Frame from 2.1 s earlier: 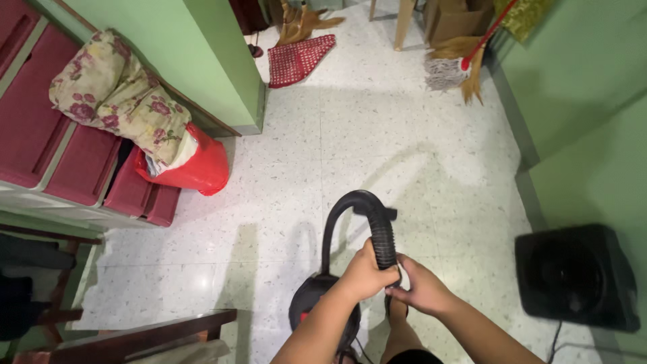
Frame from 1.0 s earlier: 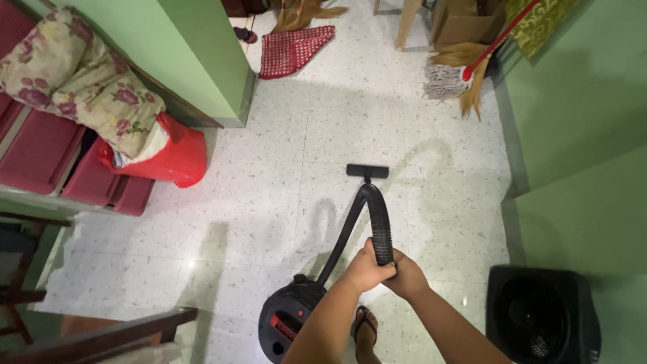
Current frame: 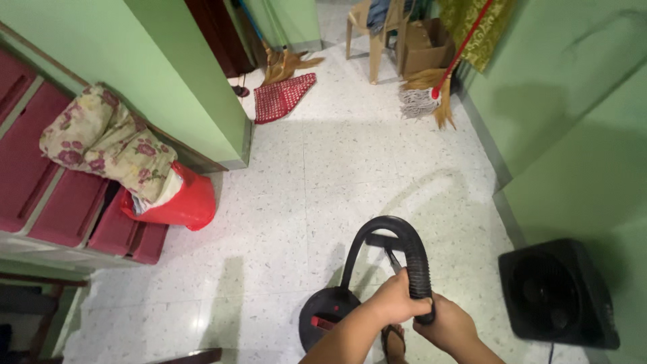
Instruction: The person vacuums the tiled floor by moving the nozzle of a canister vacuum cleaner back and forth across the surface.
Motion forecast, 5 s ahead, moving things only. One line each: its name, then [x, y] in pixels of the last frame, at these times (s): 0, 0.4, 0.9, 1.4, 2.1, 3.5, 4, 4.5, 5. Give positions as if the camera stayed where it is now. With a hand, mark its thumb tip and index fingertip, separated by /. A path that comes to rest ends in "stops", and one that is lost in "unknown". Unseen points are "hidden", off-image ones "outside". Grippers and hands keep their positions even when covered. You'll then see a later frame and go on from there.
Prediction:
black canister vacuum cleaner with hose and nozzle: [416, 259] [410, 266] [416, 188] [422, 172] [446, 233] [480, 186] [498, 199] [474, 213] [496, 191]
left hand: [431, 304]/[421, 283] [421, 313]/[414, 294] [431, 215]/[416, 204] [441, 195]/[427, 190] [461, 269]/[443, 249] [499, 211]/[483, 202] [511, 227]/[500, 215] [471, 239]/[464, 227] [488, 213]/[485, 197]
right hand: [416, 322]/[418, 302] [406, 337]/[411, 307] [416, 232]/[420, 220] [431, 210]/[430, 196] [443, 289]/[448, 265] [482, 226]/[484, 213] [484, 251]/[491, 236] [436, 260]/[450, 257] [456, 224]/[466, 230]

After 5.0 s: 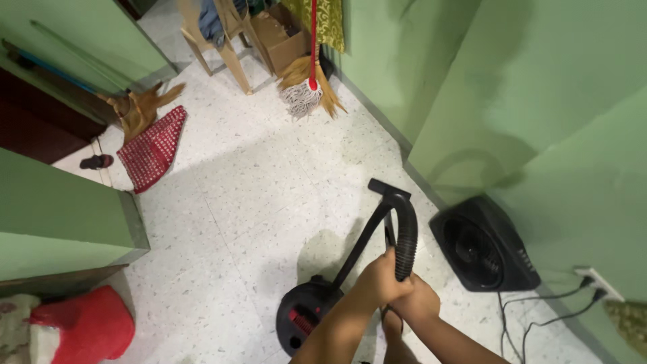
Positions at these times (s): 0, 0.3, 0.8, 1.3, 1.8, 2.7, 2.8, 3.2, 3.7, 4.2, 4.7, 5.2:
black canister vacuum cleaner with hose and nozzle: [406, 238] [421, 205] [409, 230] [347, 276] [382, 217] [365, 229] [357, 243] [369, 242] [373, 175] [386, 232] [362, 247] [395, 204]
left hand: [409, 280]/[399, 255] [416, 244]/[406, 216] [403, 272]/[395, 247] [343, 330]/[337, 293] [368, 251]/[375, 223] [356, 271]/[354, 239] [346, 283]/[346, 252] [357, 283]/[352, 251] [362, 203]/[359, 172] [371, 275]/[365, 237] [358, 293]/[353, 257] [388, 237]/[385, 212]
right hand: [385, 289]/[397, 282] [394, 245]/[402, 244] [387, 277]/[391, 263] [335, 336]/[337, 312] [360, 263]/[363, 253] [343, 263]/[340, 262] [335, 283]/[336, 277] [344, 282]/[340, 280] [348, 214]/[349, 210] [356, 276]/[357, 271] [342, 303]/[344, 287] [367, 242]/[369, 236]

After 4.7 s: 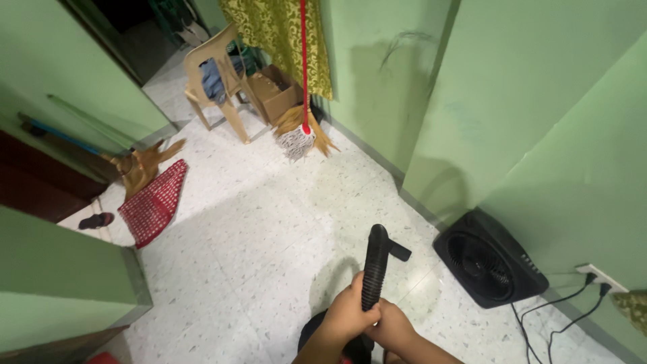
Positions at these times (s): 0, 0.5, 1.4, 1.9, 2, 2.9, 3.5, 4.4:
black canister vacuum cleaner with hose and nozzle: [376, 265] [401, 222] [377, 249] [380, 245] [384, 233] [388, 249] [376, 277] [379, 226]
left hand: [378, 307]/[369, 274] [399, 252]/[393, 231] [384, 287]/[369, 271] [380, 280]/[372, 262] [384, 266]/[376, 249] [398, 284]/[383, 264] [390, 322]/[372, 297] [399, 260]/[379, 248]
right hand: [363, 323]/[363, 308] [379, 262]/[381, 257] [363, 308]/[373, 289] [363, 302]/[379, 279] [379, 297]/[388, 275] [375, 306]/[384, 291] [373, 342]/[371, 322] [388, 274]/[385, 255]

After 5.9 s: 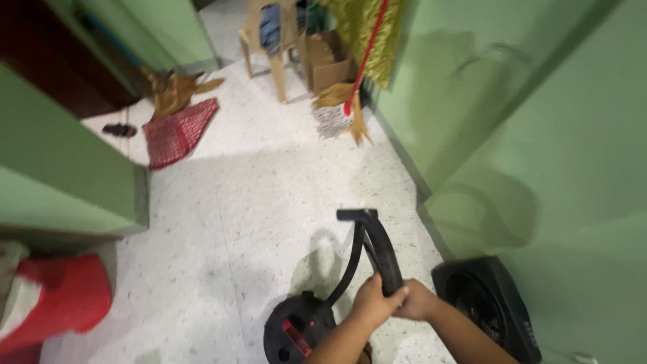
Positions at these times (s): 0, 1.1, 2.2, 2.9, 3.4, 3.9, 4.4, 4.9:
black canister vacuum cleaner with hose and nozzle: [382, 250] [349, 344] [356, 296] [332, 257] [354, 306] [364, 352] [352, 252] [310, 216]
left hand: [407, 290]/[390, 278] outside [382, 330]/[359, 326] [355, 284]/[337, 281] [377, 342]/[357, 340] outside [377, 275]/[359, 274] [332, 237]/[316, 238]
right hand: [391, 313]/[391, 303] outside [376, 356]/[367, 344] [370, 310]/[362, 281] outside/[354, 338] outside [368, 303]/[364, 285] [392, 272]/[384, 253]

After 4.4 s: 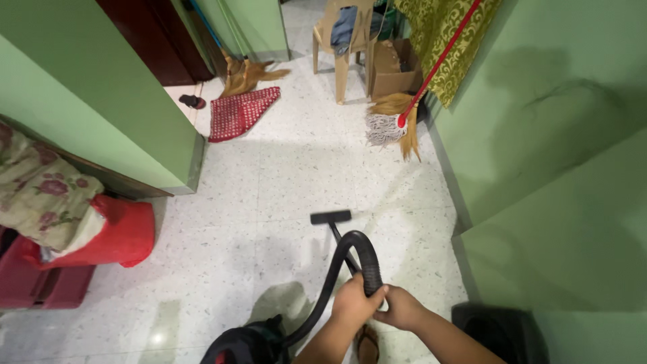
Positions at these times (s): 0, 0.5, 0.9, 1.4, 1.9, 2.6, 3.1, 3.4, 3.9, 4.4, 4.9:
black canister vacuum cleaner with hose and nozzle: [367, 260] [335, 217] [356, 233] [352, 286] [337, 308] [339, 207] [338, 220] [335, 255] [322, 309] [331, 227] [320, 197]
left hand: [386, 289]/[369, 283] [352, 242]/[336, 239] [372, 258]/[357, 254] [364, 323]/[347, 310] [345, 359]/[326, 335] [351, 231]/[331, 221] [351, 242]/[335, 233] [349, 281]/[328, 270] [338, 358]/[308, 341] [346, 262]/[323, 251] [336, 222]/[315, 214]
right hand: [371, 314]/[371, 296] [403, 291]/[399, 271] [380, 288]/[377, 258] [344, 343]/[347, 312] outside/[339, 323] [394, 268]/[395, 240] [371, 269]/[369, 240] [338, 307]/[342, 294] outside/[316, 357] [337, 272]/[331, 263] [353, 227]/[351, 210]

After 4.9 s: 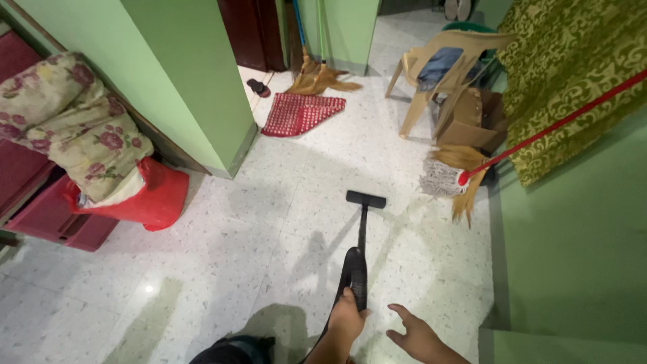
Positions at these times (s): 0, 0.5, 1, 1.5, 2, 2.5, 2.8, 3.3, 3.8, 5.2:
black canister vacuum cleaner with hose and nozzle: [358, 272] [359, 322] outside outside [330, 299] [309, 340] outside [308, 336] [318, 255] outside
left hand: [367, 310]/[347, 288] outside/[344, 349] outside outside [343, 347]/[319, 324] outside outside outside [333, 288]/[312, 270] outside
right hand: [387, 333]/[390, 306] outside/[351, 362] outside outside [332, 355]/[334, 347] outside outside outside [357, 317]/[360, 293] outside

